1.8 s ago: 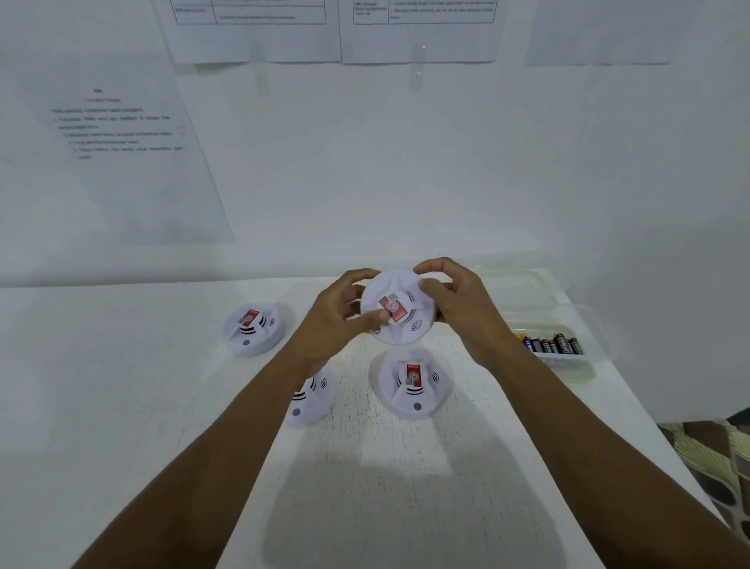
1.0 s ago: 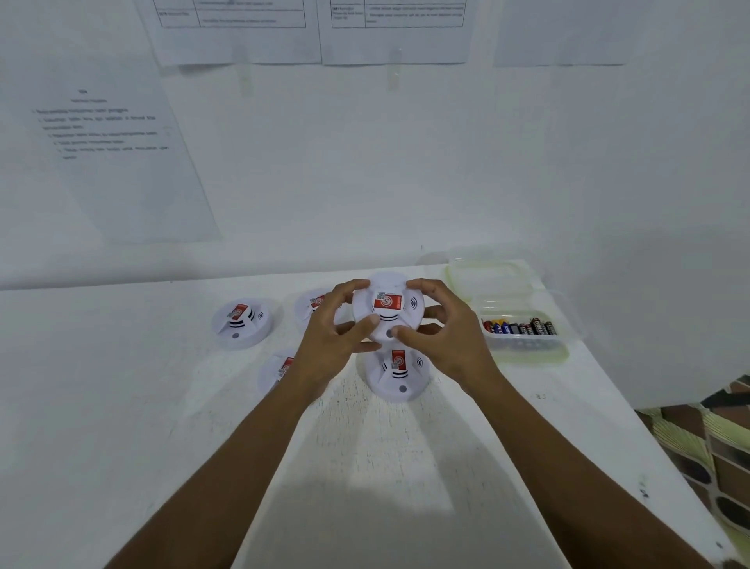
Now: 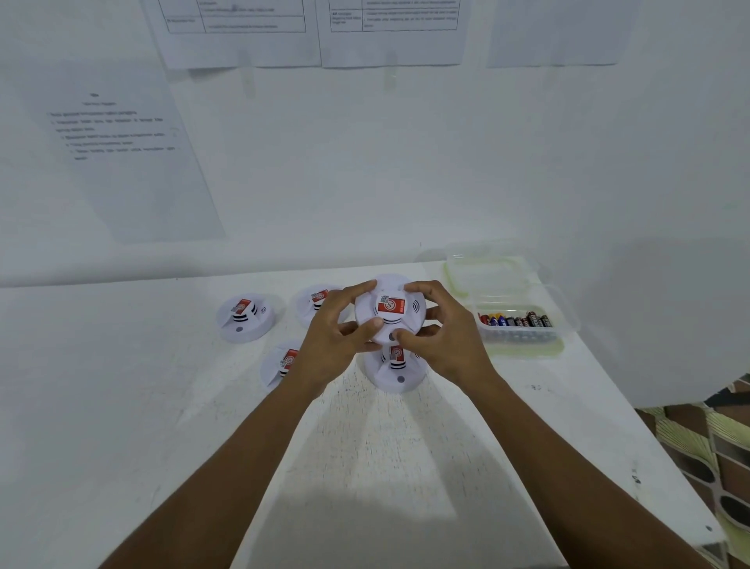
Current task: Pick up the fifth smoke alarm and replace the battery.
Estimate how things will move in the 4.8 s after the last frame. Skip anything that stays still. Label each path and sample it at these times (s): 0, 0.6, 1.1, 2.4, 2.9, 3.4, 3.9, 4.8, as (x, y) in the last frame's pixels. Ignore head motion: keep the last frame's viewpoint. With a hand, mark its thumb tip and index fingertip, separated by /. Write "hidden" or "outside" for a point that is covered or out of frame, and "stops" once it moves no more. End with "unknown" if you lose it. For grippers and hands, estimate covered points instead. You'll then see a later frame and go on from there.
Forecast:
left hand: (382, 319)/(374, 284) (381, 314)/(374, 282) (384, 312)/(376, 282) (380, 302)/(375, 277) (381, 302)/(377, 277) (379, 303)/(374, 278) (385, 304)/(376, 273) (384, 297)/(380, 281)
right hand: (393, 330)/(406, 290) (401, 320)/(405, 287) (407, 311)/(407, 288) (406, 303)/(406, 282) (406, 304)/(406, 281) (405, 302)/(406, 280) (402, 309)/(407, 279) (402, 298)/(403, 281)

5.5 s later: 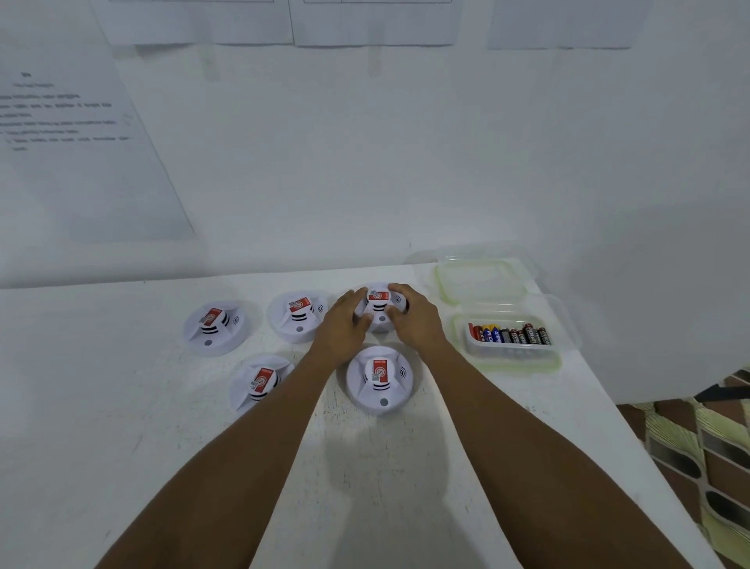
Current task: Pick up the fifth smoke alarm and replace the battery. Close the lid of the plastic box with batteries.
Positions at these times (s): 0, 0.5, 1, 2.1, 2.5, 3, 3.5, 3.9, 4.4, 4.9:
clear plastic box with batteries: (509, 336) (509, 336) (509, 336) (498, 334) (510, 339) (523, 348) stops
clear lid with green rim: (511, 351) (511, 351) (511, 351) (495, 357) (582, 332) (567, 271) (522, 278) (518, 325) (515, 329) (522, 329)
left hand: (370, 313)/(365, 291) (362, 349)/(357, 326) (380, 350)/(373, 326) (494, 355)/(452, 287) (507, 361)/(463, 295) (502, 309)/(459, 269) (445, 280)/(454, 268) (477, 328)/(466, 294) (474, 330)/(457, 300) (514, 347)/(484, 296)
right hand: (391, 306)/(390, 288) (398, 350)/(399, 325) (412, 354)/(410, 334) (550, 338)/(563, 322) (645, 315)/(644, 298) (645, 265)/(654, 242) (607, 286)/(607, 256) (581, 326)/(593, 301) (580, 328)/(581, 313) (555, 347)/(562, 300)

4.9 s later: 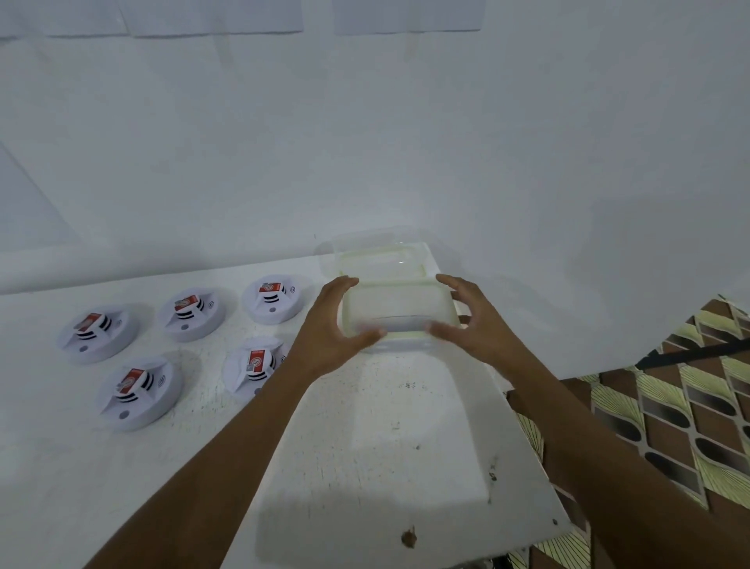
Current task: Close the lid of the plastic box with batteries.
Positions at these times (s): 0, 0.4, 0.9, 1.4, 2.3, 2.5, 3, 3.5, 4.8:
empty clear plastic box: (381, 257) (381, 257) (381, 257) (381, 257) (358, 246) (364, 252) (376, 258) stops
clear lid with green rim: (382, 265) (382, 265) (382, 265) (382, 265) (404, 265) (444, 229) (398, 215) (378, 220) (374, 247)
left hand: (384, 326)/(359, 279) (390, 340)/(362, 280) (390, 301)/(369, 276) (375, 275)/(345, 240) (346, 266)/(309, 218) (356, 271)/(321, 225) (350, 230)/(321, 205) (308, 214)/(307, 201) (365, 267)/(337, 219)
right hand: (423, 322)/(435, 278) (415, 345)/(426, 283) (405, 296)/(411, 275) (423, 257)/(428, 245) (442, 266)/(449, 247) (477, 209)/(486, 189) (448, 203)/(467, 181) (443, 201)/(444, 181) (391, 268)/(390, 217)

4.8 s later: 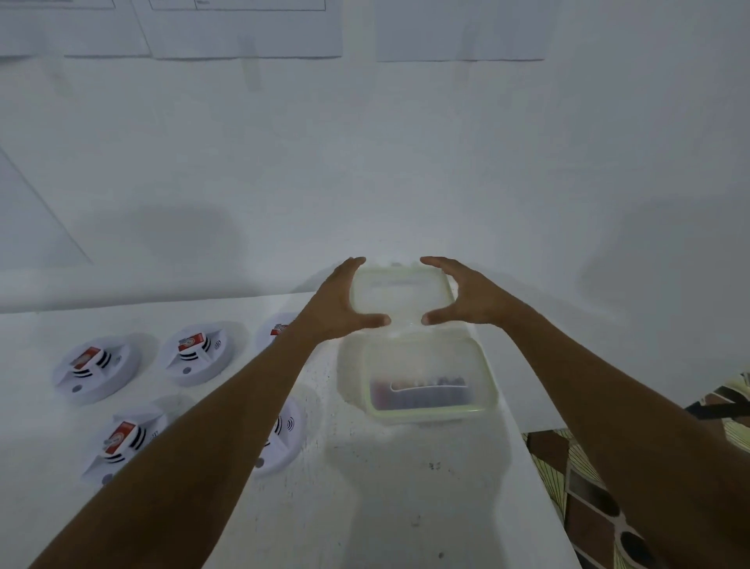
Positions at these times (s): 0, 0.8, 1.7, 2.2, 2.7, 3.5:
clear plastic box with batteries: (424, 386) (424, 386) (424, 386) (418, 374) (402, 377) (402, 377)
clear lid with green rim: (427, 374) (427, 374) (427, 374) (419, 362) (403, 363) (403, 363)
left hand: (391, 317)/(362, 258) (391, 322)/(367, 259) (400, 350)/(377, 304) (387, 363)/(371, 332) (336, 383)/(321, 335) (87, 511)/(82, 440)
right hand: (420, 320)/(421, 259) (418, 324)/(412, 260) (454, 337)/(456, 308) (458, 357)/(458, 338) (409, 377)/(410, 353) (177, 487)/(219, 429)

